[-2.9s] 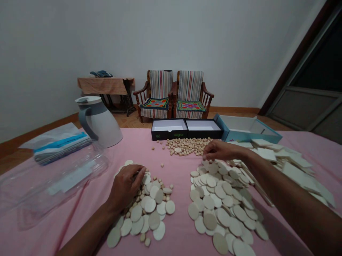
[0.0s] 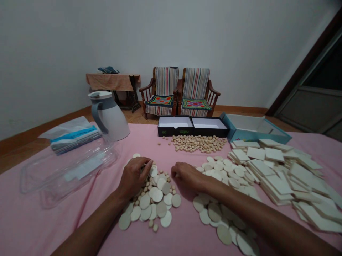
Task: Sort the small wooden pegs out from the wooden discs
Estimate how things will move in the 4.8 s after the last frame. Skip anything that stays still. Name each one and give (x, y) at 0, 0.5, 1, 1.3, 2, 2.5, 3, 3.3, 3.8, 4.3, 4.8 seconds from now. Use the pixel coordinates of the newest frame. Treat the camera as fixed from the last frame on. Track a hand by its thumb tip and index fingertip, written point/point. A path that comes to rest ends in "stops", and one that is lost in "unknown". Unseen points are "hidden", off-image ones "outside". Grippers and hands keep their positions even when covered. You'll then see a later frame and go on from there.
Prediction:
round wooden disc: (166, 188) (166, 188) (178, 178) (198, 175) hidden hidden hidden hidden hidden hidden hidden
round wooden disc: hidden (160, 183) (160, 183) (160, 183) (160, 183) (161, 178) (196, 184) hidden hidden hidden hidden
small wooden peg: hidden hidden hidden hidden hidden hidden (171, 175) (171, 175) (176, 165) hidden hidden
small wooden peg: hidden hidden hidden hidden hidden hidden (167, 174) (167, 174) (167, 174) (167, 172) (181, 148)
right hand: (179, 177)/(173, 178) (190, 175)/(183, 174) (181, 178)/(179, 182) (195, 171)/(196, 175) (185, 182)/(182, 186) (167, 177)/(161, 175) (194, 175)/(193, 180) (178, 173)/(173, 170) (180, 166)/(176, 166) (171, 171)/(167, 168) (186, 155)/(180, 153)

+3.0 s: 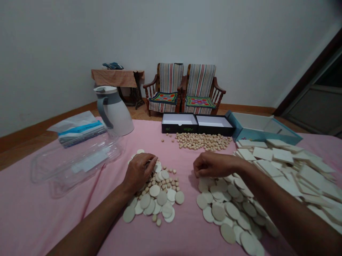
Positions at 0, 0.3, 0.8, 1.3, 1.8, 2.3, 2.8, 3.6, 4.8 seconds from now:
small wooden peg: (174, 171) (174, 171) (179, 161) hidden hidden hidden hidden hidden hidden
small wooden peg: (170, 171) (170, 171) (170, 171) (171, 168) (185, 145) hidden hidden hidden hidden
right hand: (198, 172)/(197, 178) (182, 169)/(177, 166) (184, 163)/(179, 163) (174, 168)/(170, 164) (189, 153)/(183, 150) (182, 182)/(174, 182) (188, 161)/(182, 158) (190, 159)/(184, 157) (180, 169)/(179, 166)

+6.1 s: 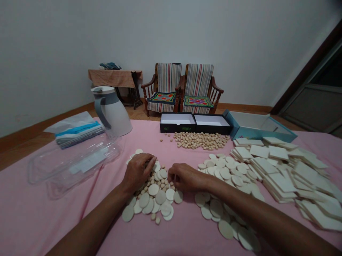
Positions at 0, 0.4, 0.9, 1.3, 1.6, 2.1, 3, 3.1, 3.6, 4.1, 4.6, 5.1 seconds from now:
round wooden disc: hidden (162, 174) (162, 174) (162, 174) (162, 174) (168, 172) (177, 169) (186, 169) (197, 177) stops
round wooden disc: hidden hidden hidden (168, 176) (167, 176) (203, 171) hidden hidden hidden hidden hidden hidden
left hand: (156, 159)/(155, 161) (156, 159)/(155, 161) (153, 157)/(153, 159) (149, 154)/(149, 155) (153, 157)/(153, 158) (160, 165)/(162, 161) (174, 174)/(179, 169) (184, 174)/(189, 167) (166, 168)/(167, 172) (176, 148)/(177, 144) (150, 150)/(147, 150) (164, 161)/(165, 157)
right hand: (178, 184)/(170, 184) (181, 166)/(178, 167) (167, 166)/(162, 167) (177, 156)/(172, 154) (171, 179)/(167, 174) (207, 167)/(201, 167) (243, 167)/(238, 167) (244, 168)/(238, 168) (240, 171)/(234, 172) (239, 170)/(234, 171) (238, 171)/(233, 172) (236, 172)/(231, 172)

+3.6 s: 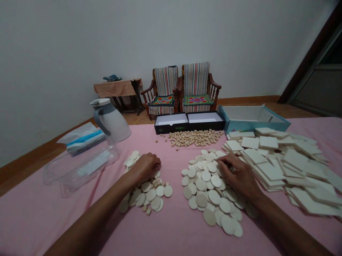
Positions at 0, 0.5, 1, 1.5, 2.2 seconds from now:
left hand: (157, 166)/(159, 170) (165, 147)/(167, 143) (144, 151)/(143, 152) (155, 160)/(157, 157) (158, 157)/(162, 155)

